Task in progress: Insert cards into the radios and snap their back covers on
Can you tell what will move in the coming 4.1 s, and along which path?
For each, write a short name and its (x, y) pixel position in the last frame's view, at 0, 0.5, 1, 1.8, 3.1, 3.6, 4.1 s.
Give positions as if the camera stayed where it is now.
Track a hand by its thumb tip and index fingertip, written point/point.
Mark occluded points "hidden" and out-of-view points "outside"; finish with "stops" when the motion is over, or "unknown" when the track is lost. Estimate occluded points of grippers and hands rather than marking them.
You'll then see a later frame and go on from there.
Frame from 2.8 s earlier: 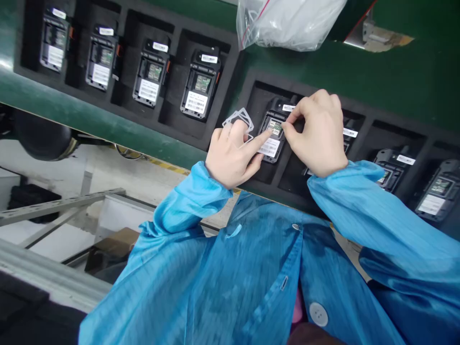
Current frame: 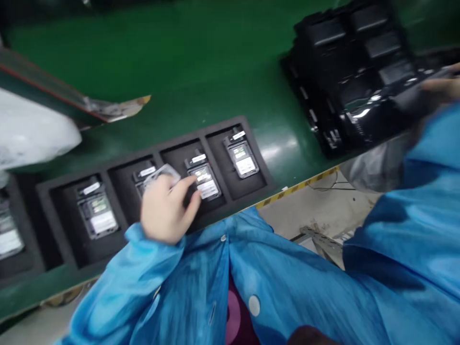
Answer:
bunch of thin white frames: (164, 174) (215, 158) (216, 157) (217, 158) (238, 150) (236, 151) (151, 190)
black radio back cover: hidden (275, 132) (240, 156) (237, 159) hidden hidden (216, 175)
left hand: (195, 192)/(193, 178) (242, 184)/(229, 170) (241, 180)/(229, 168) (241, 181)/(229, 169) (255, 174)/(250, 147) (251, 176)/(248, 151) (194, 203)/(184, 186)

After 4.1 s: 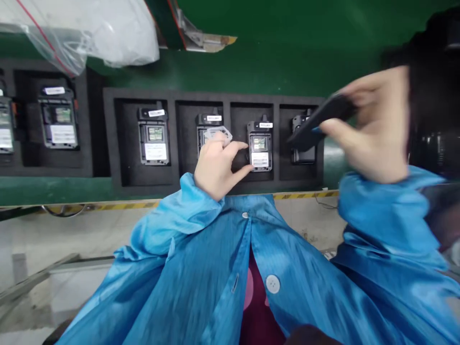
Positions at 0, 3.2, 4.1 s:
bunch of thin white frames: (218, 136) (174, 144) (178, 144)
black radio back cover: (321, 121) (261, 149) (261, 149)
black radio back cover: hidden (233, 107) (210, 144)
left hand: (251, 166)/(247, 146) (210, 170)/(195, 144) (208, 170)/(194, 146)
right hand: (307, 131)/(321, 101) (234, 106)/(242, 61) (211, 146)/(207, 126)

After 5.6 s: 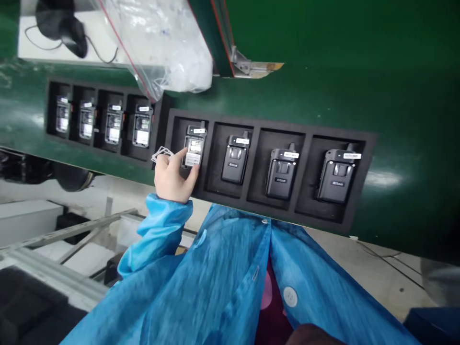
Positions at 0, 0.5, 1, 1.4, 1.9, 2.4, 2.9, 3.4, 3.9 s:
bunch of thin white frames: (162, 154) (158, 159) (165, 155) (167, 155) (168, 155) (167, 155) (169, 155) (167, 155) (177, 145)
black radio back cover: hidden hidden hidden (183, 150) (189, 150) (193, 152) (193, 153) (192, 154) (193, 149)
left hand: (197, 165)/(185, 149) (193, 175)/(180, 156) (195, 173)/(184, 157) (194, 173)/(181, 152) (195, 174)/(183, 152) (193, 173)/(183, 151) (193, 173)/(184, 152) (193, 174)/(181, 153) (201, 166)/(192, 142)

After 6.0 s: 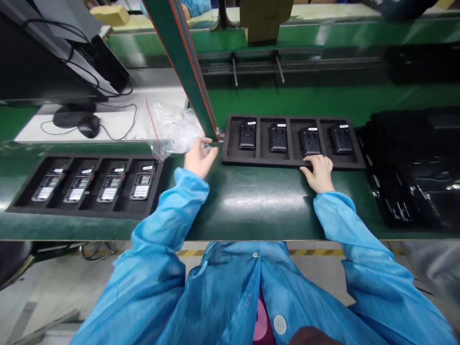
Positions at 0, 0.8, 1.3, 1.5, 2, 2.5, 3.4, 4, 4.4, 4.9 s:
black foam tray of radios: (293, 142) (280, 102) (260, 112) (260, 112) (260, 112) hidden hidden hidden hidden hidden
black foam tray of radios: (92, 186) (100, 184) (181, 195) (217, 197) (229, 194) stops
bunch of thin white frames: (206, 147) (130, 200) (173, 201) (195, 202) (263, 204) (264, 208) (267, 190) (269, 190) (268, 191) (270, 187)
black radio back cover: (310, 142) (309, 102) (304, 109) (300, 114) hidden hidden hidden hidden hidden hidden
black radio back cover: (279, 139) (269, 103) (273, 111) (273, 111) hidden hidden hidden hidden hidden hidden
black radio back cover: (248, 136) (245, 103) (252, 108) (252, 108) hidden hidden hidden hidden hidden hidden
thin white frame: hidden hidden hidden hidden hidden (274, 211) (284, 190) stops
left hand: (212, 151)/(206, 144) (160, 203)/(150, 202) (253, 216)/(241, 211) (290, 227)/(279, 218) (251, 207)/(249, 224) (257, 204)/(267, 208) (273, 205)/(281, 199) (275, 206)/(284, 195) (277, 209)/(284, 193) (279, 208)/(282, 189)
right hand: (302, 167)/(304, 160) (301, 126)/(304, 116) unknown

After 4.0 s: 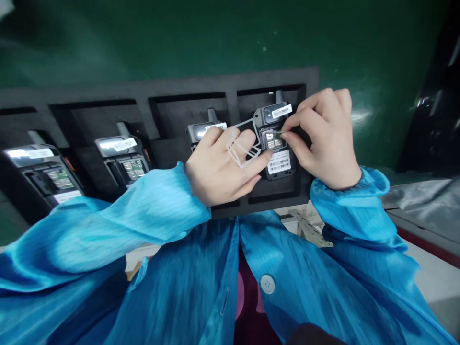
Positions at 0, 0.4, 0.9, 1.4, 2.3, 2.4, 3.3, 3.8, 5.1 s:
bunch of thin white frames: (244, 143) (244, 145) (247, 136) (245, 132) (176, 149) (136, 171) (116, 268) (117, 209) (180, 154)
thin white frame: hidden hidden hidden hidden hidden hidden (149, 253) (198, 220) (212, 157)
left hand: (255, 175)/(273, 151) (258, 177)/(273, 147) (262, 174)/(271, 139) (266, 174)/(271, 135) (234, 208)/(240, 183) (197, 226)/(217, 210) unknown
right hand: (285, 132)/(287, 128) (301, 155)/(287, 146) (293, 152)/(287, 128) (288, 155)/(286, 130) (278, 160)/(275, 135) (275, 160)/(271, 137) (169, 234)/(179, 232) (203, 210)/(209, 207) (218, 149)/(227, 142)

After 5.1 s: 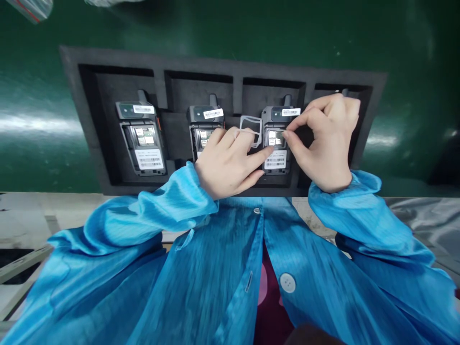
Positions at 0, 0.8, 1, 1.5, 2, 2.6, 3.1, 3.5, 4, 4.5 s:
bunch of thin white frames: (250, 130) (251, 121) (252, 116) (252, 128) (235, 148) (184, 189) (182, 178) (84, 174) (153, 139) (164, 140)
thin white frame: hidden hidden hidden hidden hidden (200, 179) (195, 174) (195, 161) (205, 141) (202, 141)
left hand: (260, 171)/(272, 147) (266, 166)/(271, 131) (267, 160)/(269, 133) (267, 169)/(268, 146) (250, 192)/(257, 183) (149, 216)/(184, 225) (139, 172)/(201, 141) (18, 168)/(91, 154) (190, 174)/(196, 149) (202, 177)/(202, 148)
right hand: (289, 130)/(293, 127) (295, 150)/(289, 131) (296, 150)/(286, 131) (286, 150)/(279, 132) (279, 154)/(272, 135) (216, 169)/(220, 169) (218, 182)/(216, 180) (204, 156)/(211, 155) (210, 131)/(218, 131) (215, 140)/(214, 125)

